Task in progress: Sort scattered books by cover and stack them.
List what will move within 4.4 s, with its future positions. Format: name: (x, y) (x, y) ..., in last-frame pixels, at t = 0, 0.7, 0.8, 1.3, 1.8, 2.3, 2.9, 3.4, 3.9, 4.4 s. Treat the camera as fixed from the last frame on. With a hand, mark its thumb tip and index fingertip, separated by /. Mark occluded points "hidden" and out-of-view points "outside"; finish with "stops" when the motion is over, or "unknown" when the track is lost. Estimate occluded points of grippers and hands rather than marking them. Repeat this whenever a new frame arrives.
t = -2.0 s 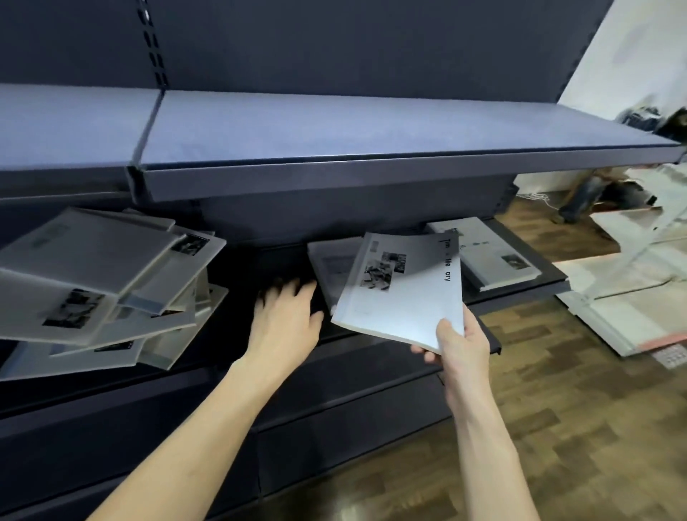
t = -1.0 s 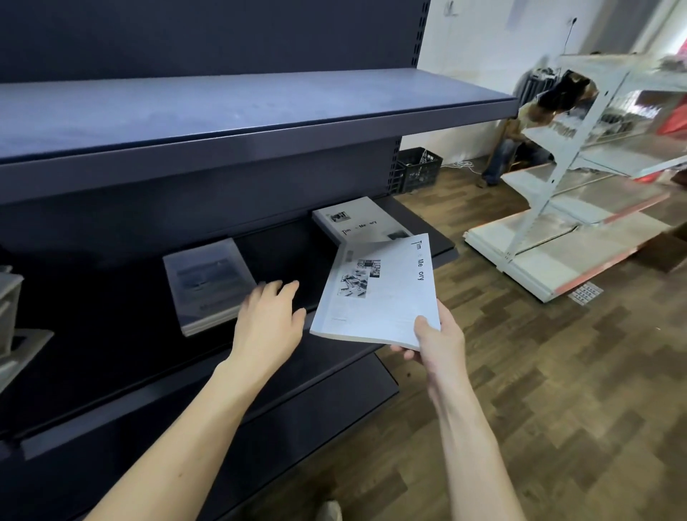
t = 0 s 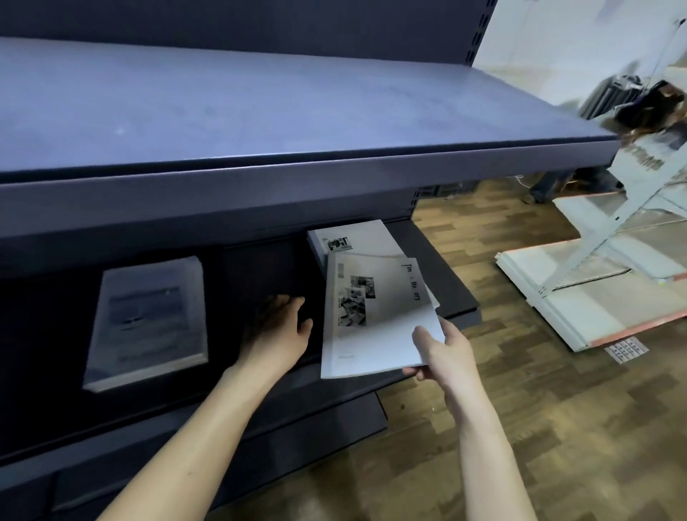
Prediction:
white notebook with central photo collage: (378, 314) (375, 280) (375, 279) (364, 275) (361, 272) (366, 259) stops
left hand: (310, 315)/(301, 293) (354, 330)/(334, 307) (355, 324)/(335, 302) (348, 306)/(328, 288) (345, 297)/(327, 280) (339, 342)/(312, 317) (226, 416)/(190, 390) outside outside outside
right hand: (419, 331)/(421, 320) (444, 303)/(441, 280) (444, 301)/(441, 278) (402, 317)/(434, 273) (396, 314)/(423, 277) (371, 329)/(372, 299) (257, 394)/(248, 355) outside outside outside

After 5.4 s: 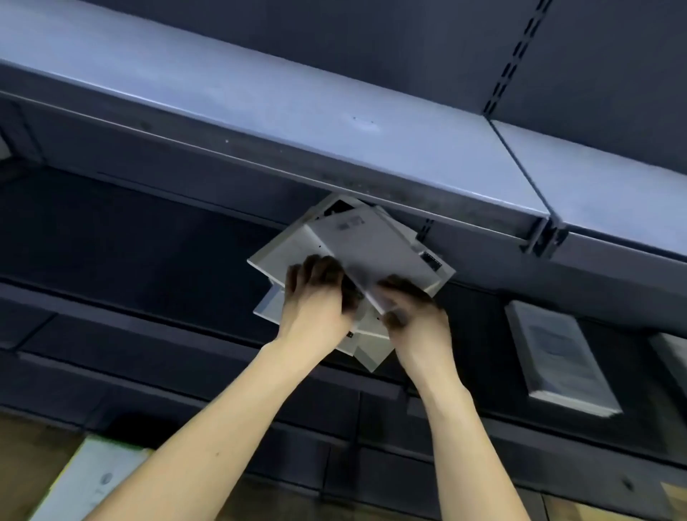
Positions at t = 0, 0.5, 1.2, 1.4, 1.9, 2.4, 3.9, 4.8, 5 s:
small purple sunset-cover notebook: (370, 254) (359, 241) (396, 249) (437, 273) (393, 286) (380, 294) (373, 300) (503, 355) (532, 373)
left hand: (356, 286)/(342, 276) (356, 324)/(349, 257) (383, 307)/(383, 292) (404, 309)/(401, 286) (352, 324)/(381, 303) (317, 332)/(345, 299) (360, 276)/(352, 247) (433, 341)/(449, 311) (468, 355)/(480, 318)
right hand: (386, 314)/(374, 283) (371, 308)/(370, 269) (349, 299)/(344, 279) (402, 304)/(401, 271) (408, 335)/(412, 312) (401, 335)/(441, 302) (410, 330)/(408, 317) (549, 400)/(538, 380) (579, 418)/(571, 398)

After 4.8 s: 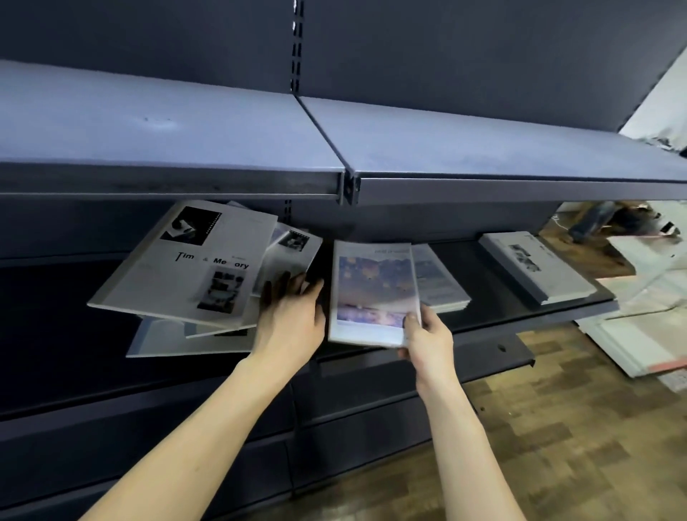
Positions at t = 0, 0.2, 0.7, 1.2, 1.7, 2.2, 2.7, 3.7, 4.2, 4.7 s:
small purple sunset-cover notebook: (374, 293) (401, 297) (444, 287) (449, 282) (440, 275) (433, 271) stops
white Time & Memory notebook with beige spine: (191, 261) (191, 261) (191, 261) (191, 261) (191, 261) (191, 261) (191, 261) (191, 261) (191, 261) (210, 260)
left hand: (315, 305)/(321, 275) (348, 305)/(348, 271) (403, 303)/(391, 272) (421, 299)/(405, 273) (415, 290)/(401, 270) (411, 286)/(397, 272) (415, 291)/(399, 276) (318, 318)/(295, 287) (195, 313)/(172, 276) (150, 281)/(126, 267)
right hand: (413, 312)/(403, 301) (437, 316)/(429, 304) (475, 296)/(461, 293) (476, 287)/(466, 288) (455, 285)/(456, 269) (446, 284)/(454, 271) (449, 285)/(461, 273) (333, 309)/(331, 274) (243, 305)/(257, 268) (216, 293)/(249, 260)

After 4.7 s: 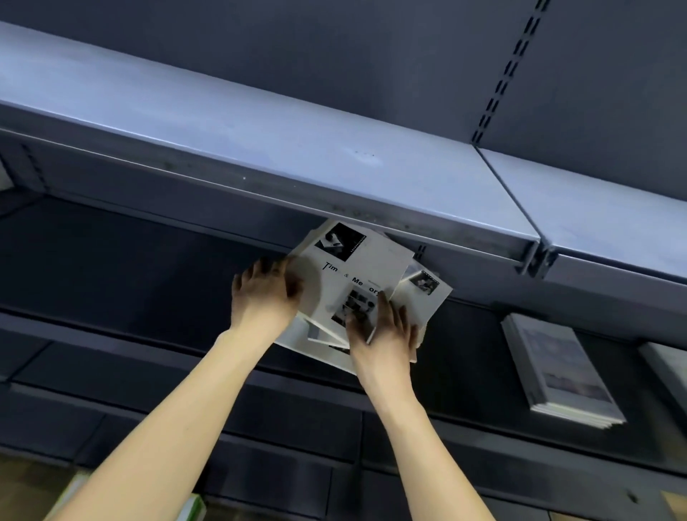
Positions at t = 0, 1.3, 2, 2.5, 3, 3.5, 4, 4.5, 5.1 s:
white Time & Memory notebook with beige spine: (346, 276) (405, 316) (538, 379) outside outside outside outside outside outside
left hand: (300, 280)/(284, 261) (331, 320)/(334, 286) (450, 363)/(453, 318) (595, 440)/(589, 390) outside outside outside outside outside
right hand: (350, 311)/(384, 288) (466, 343)/(461, 334) (620, 437)/(591, 435) outside outside outside outside outside outside

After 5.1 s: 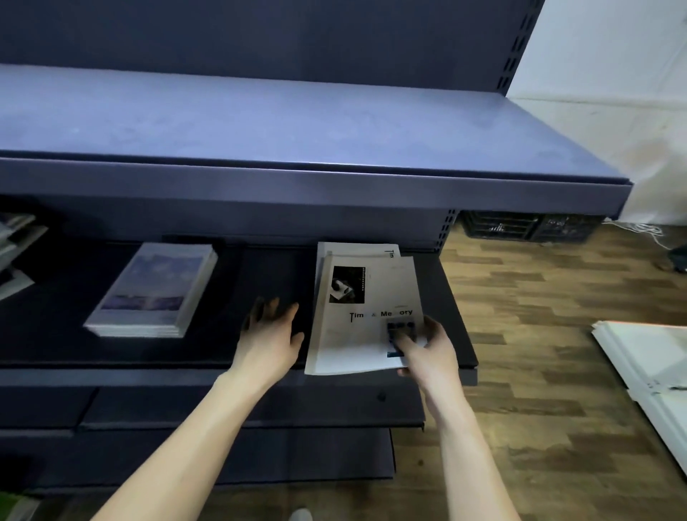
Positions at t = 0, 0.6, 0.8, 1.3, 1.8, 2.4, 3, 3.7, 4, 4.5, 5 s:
white Time & Memory notebook with beige spine: (366, 314) (362, 299) (362, 297) (361, 295) (367, 289) stops
left hand: (301, 327)/(295, 295) (304, 307)/(299, 280) (303, 304)/(299, 278) (307, 303)/(301, 278) (307, 308)/(300, 282) (248, 361)/(227, 329) outside outside outside outside outside
right hand: (399, 333)/(413, 314) (397, 322)/(407, 303) (394, 317)/(410, 298) (390, 320)/(414, 306) (391, 311)/(421, 300) (266, 341)/(280, 314) (20, 407)/(59, 367) outside outside outside outside

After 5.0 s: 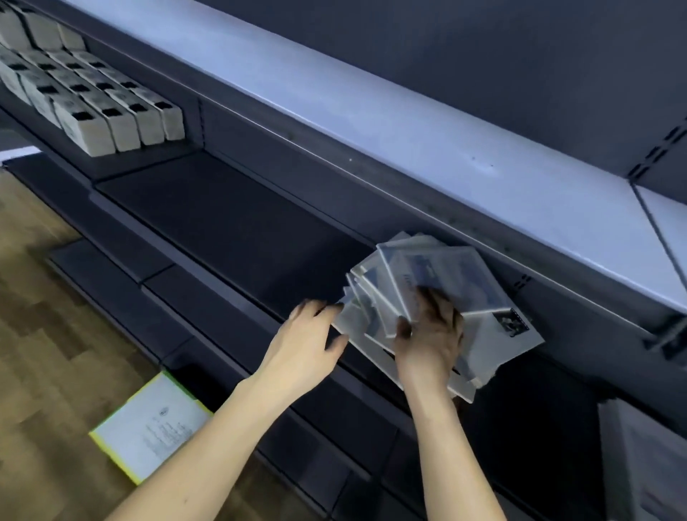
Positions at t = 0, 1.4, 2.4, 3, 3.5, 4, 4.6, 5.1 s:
small blue Fine Day notebook: (442, 281) (430, 321) (524, 438) outside outside outside outside outside
left hand: (344, 329)/(343, 297) (381, 324)/(380, 318) (403, 392)/(413, 368) outside outside outside outside/(635, 466) outside/(663, 478)
right hand: (402, 322)/(416, 288) (453, 360)/(451, 363) outside/(575, 497) outside outside outside outside outside

